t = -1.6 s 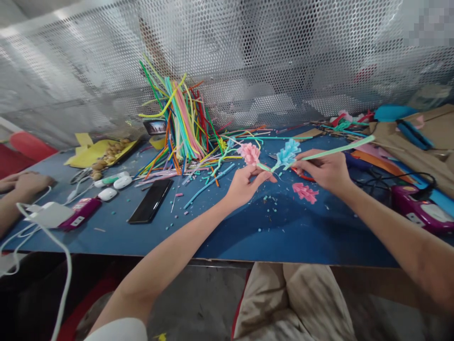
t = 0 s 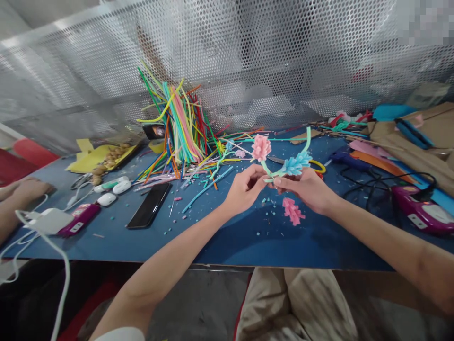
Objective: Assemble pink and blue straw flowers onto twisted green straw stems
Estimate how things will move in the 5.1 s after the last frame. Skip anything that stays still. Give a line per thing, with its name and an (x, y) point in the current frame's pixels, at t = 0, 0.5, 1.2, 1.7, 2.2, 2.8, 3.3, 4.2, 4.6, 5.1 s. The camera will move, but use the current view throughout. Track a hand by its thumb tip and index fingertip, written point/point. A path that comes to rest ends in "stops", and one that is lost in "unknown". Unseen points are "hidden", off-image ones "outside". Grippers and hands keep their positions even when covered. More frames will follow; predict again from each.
right hand: (276, 182)/(275, 184) (276, 178)/(281, 185) (274, 183)/(275, 186) (275, 187)/(278, 187) (274, 174)/(270, 179) (278, 171)/(271, 171) (279, 170)/(275, 170) (276, 173)/(277, 182) (276, 175)/(277, 184) (277, 176)/(272, 177)

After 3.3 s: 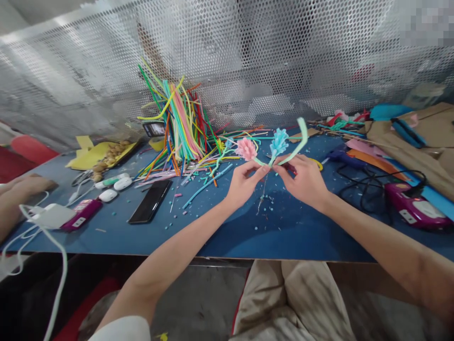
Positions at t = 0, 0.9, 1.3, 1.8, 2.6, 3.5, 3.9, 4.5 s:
left hand: (270, 168)/(269, 173) (273, 176)/(271, 172) (273, 177)/(270, 172) (271, 171)/(266, 173) (271, 179)/(274, 169) (271, 178)/(268, 175) (272, 175)/(267, 179) (271, 174)/(272, 173)
right hand: (276, 167)/(272, 167) (274, 170)/(275, 179) (273, 172)/(274, 180) (275, 172)/(270, 173) (273, 177)/(273, 181) (273, 174)/(273, 179) (276, 173)/(274, 172) (278, 169)/(277, 171)

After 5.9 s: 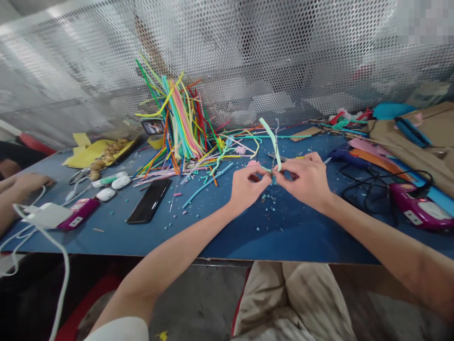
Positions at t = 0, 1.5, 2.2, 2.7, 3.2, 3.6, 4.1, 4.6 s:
pink and blue flower sprig with green stem: (274, 172) (294, 153) (275, 174) (275, 176) stops
left hand: (269, 177)/(270, 180) (255, 167)/(252, 176) (273, 179)/(272, 173) (271, 180)/(273, 176) (272, 186)/(272, 184) (273, 177)/(271, 181) stops
right hand: (278, 170)/(278, 175) (299, 151)/(298, 153) (279, 173)/(279, 178) (278, 172)/(280, 182) (277, 178)/(279, 185) (276, 180)/(277, 181) (282, 176)/(280, 177) (282, 175)/(280, 176)

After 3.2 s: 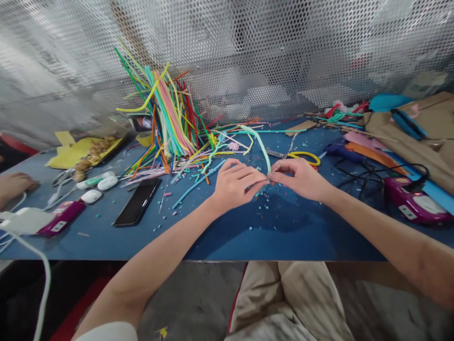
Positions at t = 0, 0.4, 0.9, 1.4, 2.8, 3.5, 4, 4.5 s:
left hand: (265, 184)/(265, 182) (266, 175)/(264, 179) (267, 174)/(265, 178) (266, 175)/(266, 178) (260, 180)/(266, 178) (260, 180)/(265, 175) (263, 175)/(261, 174) (262, 171)/(258, 176)
right hand: (269, 176)/(272, 183) (269, 178)/(270, 179) (275, 174)/(273, 174) (275, 173)/(273, 174) (271, 184)/(266, 181) (271, 183)/(267, 179) (271, 172)/(269, 177) (271, 174)/(272, 178)

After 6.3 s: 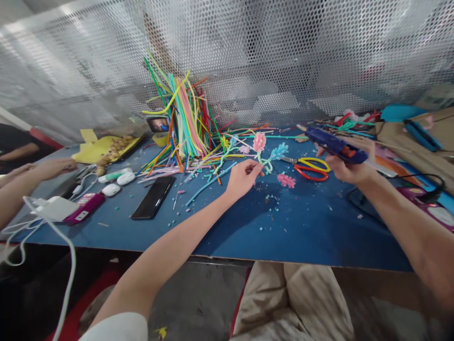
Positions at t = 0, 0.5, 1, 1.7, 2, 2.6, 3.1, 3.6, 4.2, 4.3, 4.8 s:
pink and blue flower sprig with green stem: (269, 162) (273, 165) (273, 165) (273, 164) (269, 163) (271, 161) (276, 166) stops
dark blue hot glue gun: (336, 146) (306, 171) (305, 171) (305, 171) (312, 160) (331, 155) stops
left hand: (263, 166)/(262, 171) (267, 169)/(267, 173) (268, 170)/(268, 174) (267, 170)/(268, 174) (265, 167)/(264, 168) (267, 166)/(266, 166) (272, 169)/(270, 170) (274, 173)/(274, 173) stops
right hand: (323, 156)/(323, 156) (298, 182)/(305, 182) (298, 182)/(307, 183) (299, 181)/(307, 183) (302, 167)/(310, 169) (291, 164)/(287, 171) (281, 174)/(278, 176) (284, 178)/(282, 178) (282, 176)/(282, 178) (283, 176)/(283, 175) (281, 174)/(279, 175)

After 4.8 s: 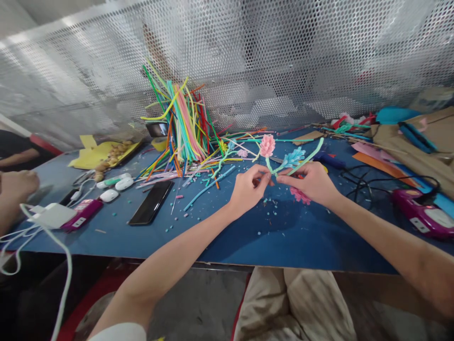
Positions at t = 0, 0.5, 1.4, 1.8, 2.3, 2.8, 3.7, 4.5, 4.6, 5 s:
pink and blue flower sprig with green stem: (276, 172) (272, 171) (279, 174) (279, 174) (279, 173) (269, 166) (268, 168) (272, 174) (271, 176) (267, 182)
left hand: (272, 176)/(271, 176) (270, 175)/(270, 176) (277, 178)/(274, 179) (276, 177)/(275, 181) (276, 177)/(275, 181) (266, 169)/(264, 173) (267, 171)/(267, 170) (269, 177)/(266, 176) (267, 178)/(266, 179) (260, 178)/(259, 180)
right hand: (279, 178)/(277, 179) (290, 188)/(272, 185) (281, 178)/(283, 184) (280, 177)/(278, 179) (280, 175)/(282, 180) (305, 151)/(304, 152) (304, 157)/(303, 159) (307, 153)/(305, 157) (309, 152)/(306, 155) (292, 177)/(289, 177)

